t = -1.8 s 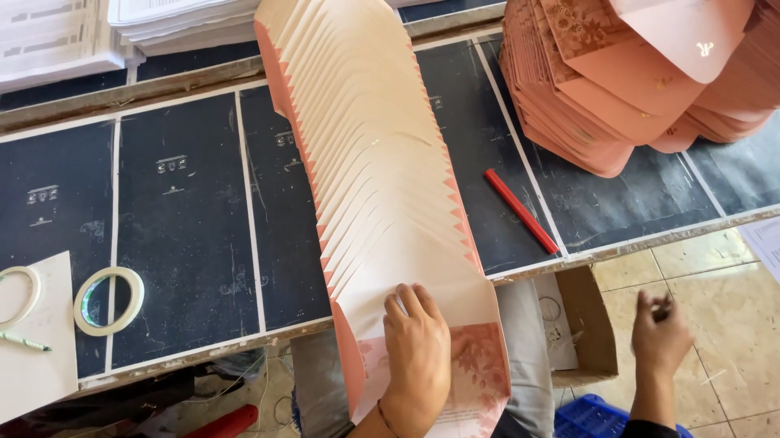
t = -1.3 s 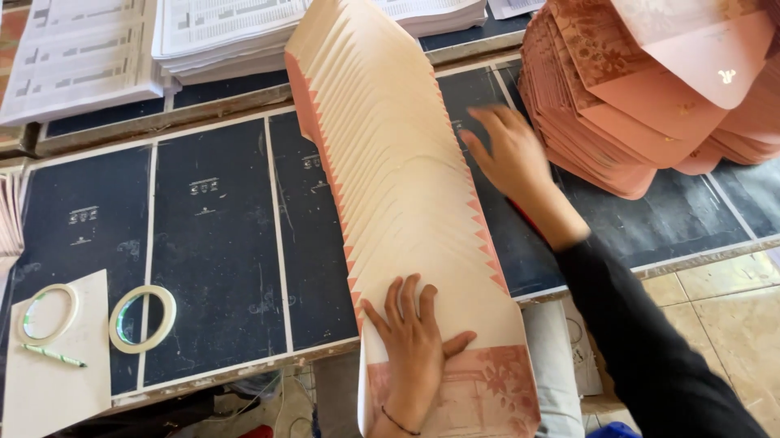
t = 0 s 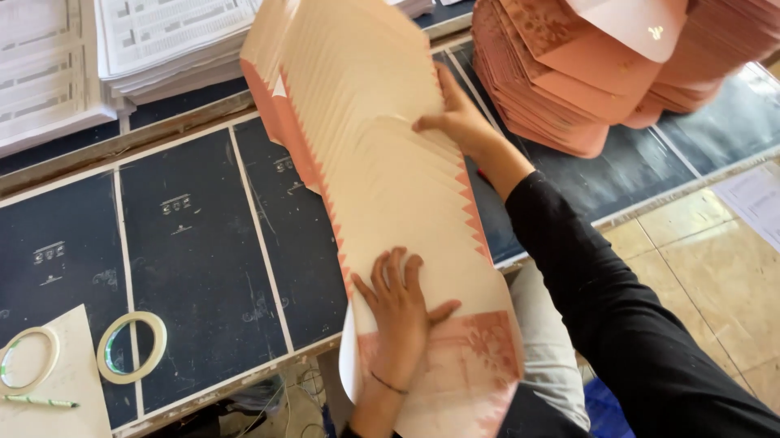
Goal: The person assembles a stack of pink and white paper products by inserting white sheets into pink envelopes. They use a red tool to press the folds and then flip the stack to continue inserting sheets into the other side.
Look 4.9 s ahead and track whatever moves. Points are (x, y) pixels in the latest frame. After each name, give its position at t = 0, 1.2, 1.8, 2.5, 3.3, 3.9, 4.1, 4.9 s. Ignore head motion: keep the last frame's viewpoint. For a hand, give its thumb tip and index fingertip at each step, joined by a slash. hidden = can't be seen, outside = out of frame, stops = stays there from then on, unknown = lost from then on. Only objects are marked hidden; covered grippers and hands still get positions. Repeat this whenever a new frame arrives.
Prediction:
fanned stack of pink and cream envelopes: (402, 213) (425, 217) (400, 254) (405, 240) (409, 236) (413, 240) (409, 237) (365, 254)
left hand: (461, 301)/(417, 264) (348, 309)/(353, 272) (190, 290)/(120, 236) (306, 425)/(286, 298) (340, 373)/(280, 288) (348, 389)/(300, 268) (342, 388)/(301, 268) (346, 352)/(295, 260)
right hand: (412, 124)/(418, 65) (514, 238)/(538, 220) (537, 226)/(537, 218) (365, 285)/(364, 240) (361, 266)/(369, 228) (380, 265)/(390, 253) (369, 271)/(378, 264) (316, 308)/(312, 270)

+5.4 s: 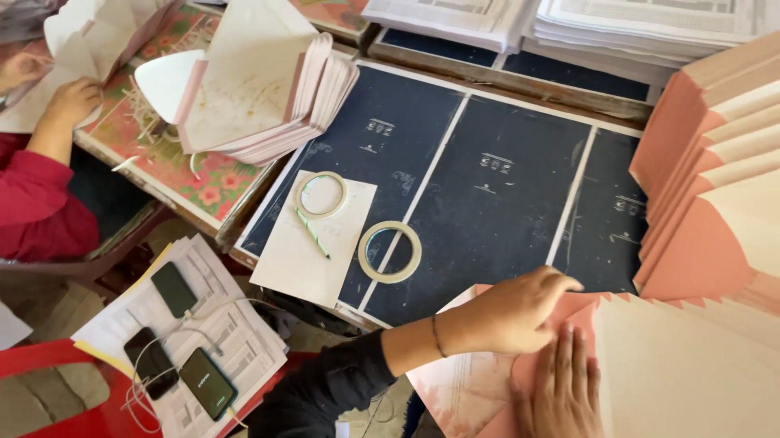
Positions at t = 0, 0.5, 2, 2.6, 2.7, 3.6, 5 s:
fanned stack of pink and cream envelopes: (646, 365) (676, 397) (691, 391) (706, 393) (697, 389) (706, 400) (700, 402)
left hand: (551, 329)/(578, 296) (613, 379)/(628, 377) (594, 425)/(600, 388) (539, 436)/(546, 386) (532, 435)/(544, 385) (604, 422)/(598, 387) outside
right hand: (515, 377)/(554, 336) (585, 409)/(576, 404) (737, 433)/(726, 391) (599, 371)/(591, 318) (583, 365)/(578, 318) outside/(751, 377) (611, 377)/(613, 373)

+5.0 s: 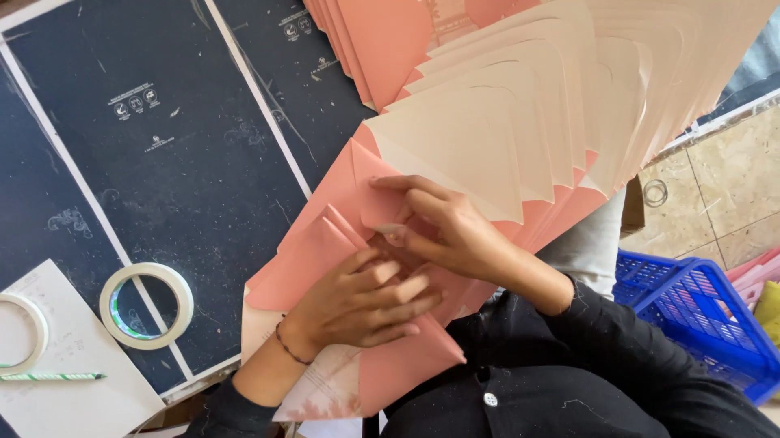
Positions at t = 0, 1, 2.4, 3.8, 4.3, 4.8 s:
fanned stack of pink and cream envelopes: (475, 170) (497, 170) (496, 147) (526, 148) (522, 148) (524, 154)
left hand: (421, 330)/(438, 296) (421, 291)/(412, 250) (442, 282)/(420, 229) (497, 232)/(479, 185) (497, 237)/(473, 188) (509, 215)/(493, 155)
right hand: (403, 229)/(401, 223) (385, 249)/(363, 214) (395, 218)/(375, 198) (533, 84)/(502, 76) (477, 160)/(457, 152) (543, 91)/(513, 92)

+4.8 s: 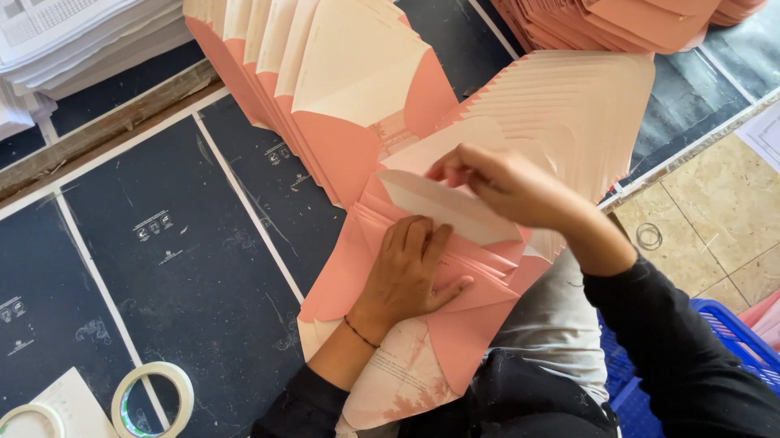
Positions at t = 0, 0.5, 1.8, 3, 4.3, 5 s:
fanned stack of pink and cream envelopes: (469, 225) (465, 221) (463, 221) (471, 219) (484, 202) (479, 213)
left hand: (468, 277)/(447, 228) (442, 307)/(427, 262) (470, 330)/(450, 298) (466, 283)/(458, 249) (484, 238)/(466, 216) (482, 261)/(462, 235)
right hand: (473, 176)/(448, 180) (422, 257)/(395, 241) (420, 243)/(390, 214) (461, 193)/(409, 190) (627, 173)/(610, 150) (481, 197)/(445, 162)

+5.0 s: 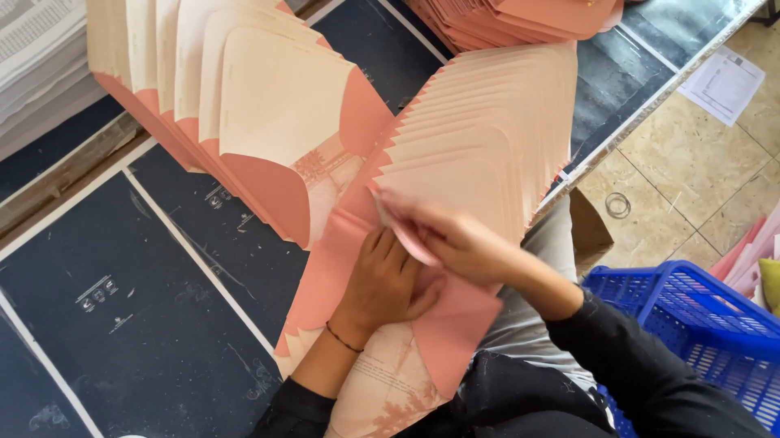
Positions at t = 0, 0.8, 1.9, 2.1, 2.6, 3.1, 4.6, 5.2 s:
fanned stack of pink and cream envelopes: (427, 237) (428, 238) (426, 233) (427, 234) (429, 229) (430, 231) (432, 218) (433, 221)
left hand: (439, 284)/(418, 258) (459, 287)/(445, 240) (458, 276)/(444, 239) (458, 273)/(445, 233) (436, 317)/(417, 270) (465, 272)/(445, 232) (461, 265)/(443, 229) (473, 241)/(462, 205)
right hand: (423, 224)/(380, 195) (510, 171)/(481, 175) (490, 181)/(471, 163) (516, 163)/(490, 155) (411, 251)/(384, 227) (520, 157)/(495, 133) (459, 175)/(424, 149) (501, 138)/(486, 122)

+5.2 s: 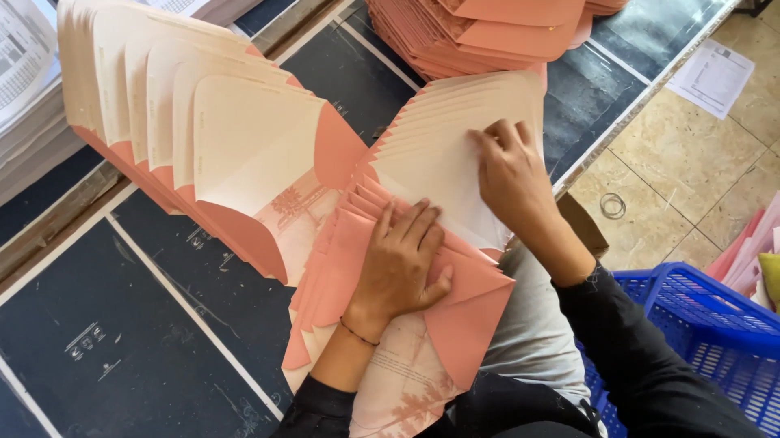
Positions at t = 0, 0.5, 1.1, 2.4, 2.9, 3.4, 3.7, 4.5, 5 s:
fanned stack of pink and cream envelopes: (414, 249) (416, 254) (424, 249) (422, 277) (426, 282) (424, 280) (421, 276) stops
left hand: (453, 269)/(441, 233) (451, 282)/(432, 253) (462, 262)/(444, 227) (453, 289)/(445, 267) (439, 308)/(429, 280) (456, 292)/(445, 255) (451, 291)/(446, 248) (431, 321)/(428, 274) (463, 283)/(451, 246)
right hand: (478, 160)/(461, 146) (444, 189)/(412, 178) (466, 181)/(449, 170) (519, 194)/(497, 183) (440, 249)/(402, 222) (477, 207)/(465, 194) (520, 183)/(495, 188) (407, 271)/(388, 246) (528, 176)/(501, 175)

